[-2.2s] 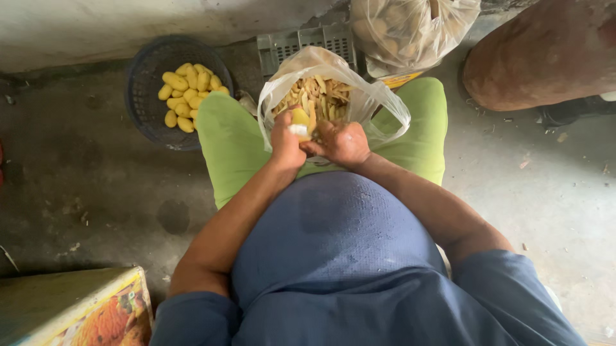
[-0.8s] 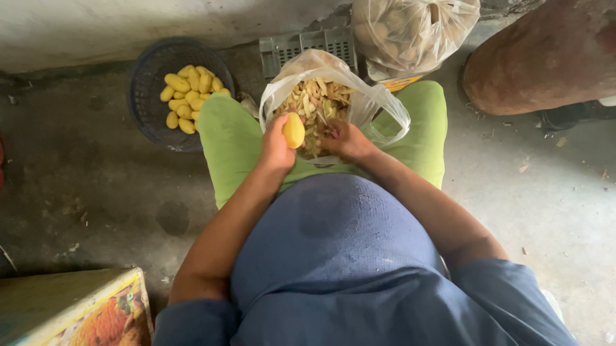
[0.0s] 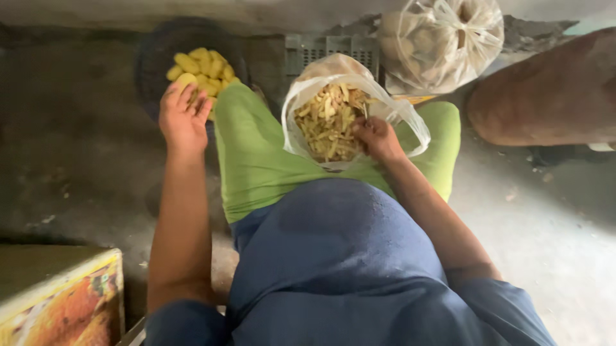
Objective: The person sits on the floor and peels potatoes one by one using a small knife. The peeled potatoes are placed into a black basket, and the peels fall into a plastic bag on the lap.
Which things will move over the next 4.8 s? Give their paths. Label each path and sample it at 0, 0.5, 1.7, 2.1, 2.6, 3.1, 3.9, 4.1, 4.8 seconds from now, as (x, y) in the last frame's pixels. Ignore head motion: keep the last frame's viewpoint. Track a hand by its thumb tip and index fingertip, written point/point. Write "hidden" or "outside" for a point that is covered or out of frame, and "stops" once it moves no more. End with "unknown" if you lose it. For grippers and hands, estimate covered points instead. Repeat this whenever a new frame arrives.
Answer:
oval potato: hidden hidden (351, 123) (369, 113) (382, 110) (382, 125) (436, 77) (496, 51) (457, 125)
small knife with pink handle: (367, 115) (392, 110) (377, 120) (400, 105) (394, 107) (407, 118) (448, 102) (503, 79) (487, 132)
open white plastic bag with peels: (334, 113) (332, 108) (341, 109) (334, 108) (335, 111) (337, 110) (344, 107) (345, 97) (340, 107)
left hand: (180, 87)/(193, 82) (357, 139)/(357, 138) (352, 141)/(351, 109) (324, 125)/(338, 103) (312, 153)/(312, 152) (317, 130)/(316, 134) (295, 125)/(297, 124) (283, 101)/(287, 99) (288, 138)/(290, 141)
right hand: (356, 127)/(353, 127) (391, 118)/(397, 99) (361, 131)/(371, 114) (377, 117)/(375, 112) (382, 121)/(398, 99) (394, 121)/(386, 116) (459, 80)/(433, 74) (524, 55)/(491, 48) (484, 125)/(463, 111)

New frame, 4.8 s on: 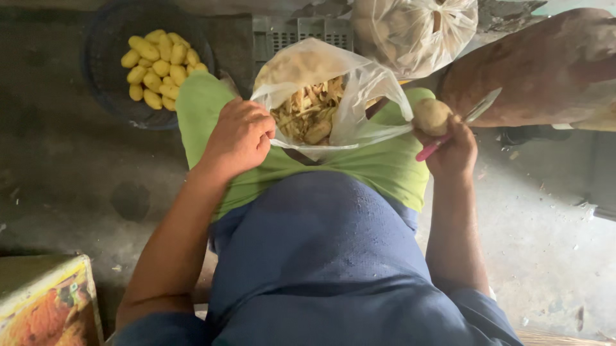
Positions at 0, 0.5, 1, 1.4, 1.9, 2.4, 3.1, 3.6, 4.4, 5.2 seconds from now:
oval potato: (432, 117) (481, 48) (451, 111) (418, 106) (379, 106) (356, 108) (304, 108) (293, 107) (305, 123) (305, 133)
small knife with pink handle: (460, 124) (495, 79) (473, 128) (457, 112) (401, 115) (382, 110) (349, 109) (347, 109) (333, 111) (318, 121)
open white plastic bag with peels: (318, 100) (329, 90) (323, 99) (323, 96) (315, 105) (312, 104) (307, 95) stops
left hand: (264, 134)/(266, 137) (256, 81)/(262, 81) (258, 134)/(266, 135) (307, 137)/(313, 128) (294, 169)/(302, 166) (293, 114)/(304, 75) (289, 95)/(303, 93) (275, 86)/(297, 97) (292, 103)/(308, 106) (312, 126)/(315, 113)
right hand: (458, 117)/(437, 103) (510, 64)/(480, 47) (475, 118)/(456, 103) (446, 112)/(429, 92) (393, 106)/(384, 101) (372, 107)/(363, 100) (339, 128)/(340, 112) (341, 126)/(336, 116) (331, 132)/(334, 113) (305, 156)/(328, 123)

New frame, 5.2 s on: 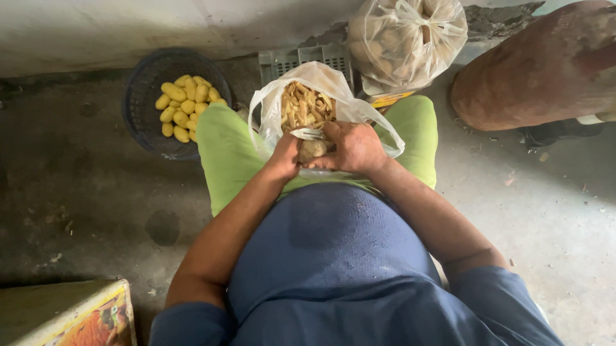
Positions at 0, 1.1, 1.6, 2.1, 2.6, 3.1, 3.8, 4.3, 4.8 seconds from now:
oval potato: (313, 149) (308, 149) (306, 150) (309, 147) (310, 138) (316, 137) (314, 131) (320, 128) (313, 136)
small knife with pink handle: (320, 136) (315, 134) (313, 135) (320, 135) (320, 124) (328, 120) (326, 119) (330, 115) (322, 129)
left hand: (317, 141)/(321, 129) (306, 133)/(317, 131) (313, 142)/(319, 130) (321, 153)/(320, 140) (289, 124)/(314, 131) (306, 131)/(315, 122) (322, 142)/(310, 125) (321, 146)/(317, 118) (323, 148)/(308, 120)
right hand: (310, 168)/(329, 136) (309, 164)/(325, 138) (308, 172)/(324, 140) (310, 160)/(324, 140) (310, 145)/(323, 139) (322, 129)/(331, 133) (319, 133)/(334, 133) stops

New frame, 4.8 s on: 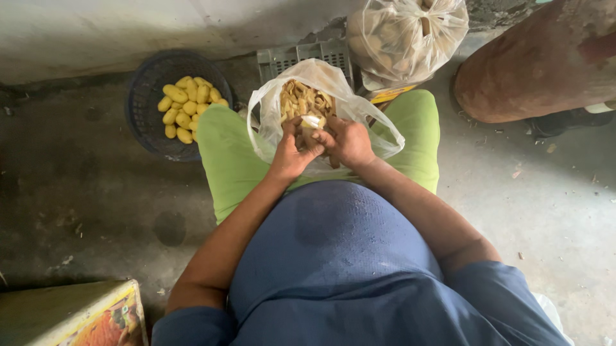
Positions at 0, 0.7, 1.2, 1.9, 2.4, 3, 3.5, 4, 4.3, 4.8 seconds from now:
oval potato: (311, 133) (304, 146) (305, 147) (299, 138) (304, 145) (300, 148) (296, 142) (303, 144) (302, 145) (295, 141)
small knife with pink handle: (320, 125) (313, 122) (307, 128) (307, 129) (312, 127) (302, 135) (313, 129) (310, 128) (308, 128) (304, 131)
left hand: (321, 145)/(306, 116) (295, 128)/(308, 120) (304, 135)/(305, 125) (284, 121)/(300, 117) (302, 138)/(304, 127) (289, 128)/(299, 128) (283, 127)/(295, 124) (294, 128)/(304, 128) (291, 127)/(302, 129) (284, 125)/(295, 127)
right hand: (315, 133)/(327, 129) (309, 160)/(321, 114) (306, 174)/(322, 127) (303, 155)/(317, 137) (306, 169)/(321, 123) (299, 165)/(316, 135) (304, 164)/(320, 132) (305, 172)/(318, 126) (303, 168)/(320, 135) (298, 166)/(314, 137)

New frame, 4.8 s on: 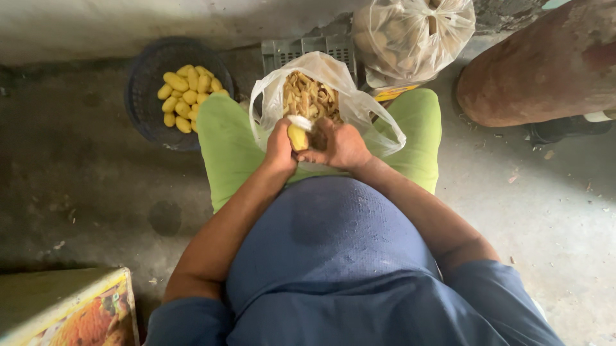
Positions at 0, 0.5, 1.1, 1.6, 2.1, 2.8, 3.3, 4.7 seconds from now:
small knife with pink handle: (308, 126) (317, 122) (305, 141) (311, 124) (308, 138) (317, 122) (306, 143) (313, 126)
left hand: (287, 119)/(298, 122) (310, 144)/(303, 123) (289, 120)/(299, 120) (292, 117)/(302, 117) (289, 112)/(302, 112) (297, 122)/(308, 122) (288, 117)/(298, 117) (296, 119)/(306, 124)
right hand: (301, 161)/(317, 133) (309, 165)/(326, 130) (301, 159)/(314, 136) (303, 159)/(326, 133) (304, 148)/(321, 134) (308, 164)/(324, 127) (301, 153)/(321, 140) (311, 149)/(326, 135)

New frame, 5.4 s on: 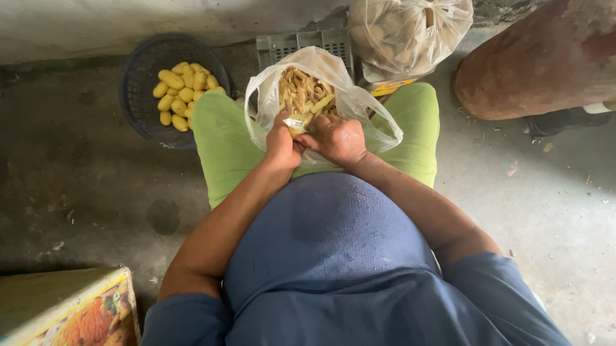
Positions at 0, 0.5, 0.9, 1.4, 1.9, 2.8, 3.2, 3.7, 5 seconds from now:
small knife with pink handle: (303, 127) (314, 116) (315, 116) (301, 134) (317, 117) (312, 116) (302, 139) (313, 121) (315, 117)
left hand: (284, 112)/(297, 110) (284, 113)/(292, 108) (297, 118)/(306, 114) (285, 113)/(296, 113) (293, 118)/(302, 115) (294, 116)/(303, 115) (287, 113)/(297, 113) (295, 117)/(302, 117) (295, 119)/(305, 117)
right hand: (298, 139)/(320, 127) (304, 148)/(322, 125) (308, 156)/(321, 120) (299, 150)/(313, 133) (308, 158)/(324, 126) (305, 156)/(324, 130) (301, 150)/(312, 138) (305, 158)/(323, 128) (307, 160)/(321, 118)

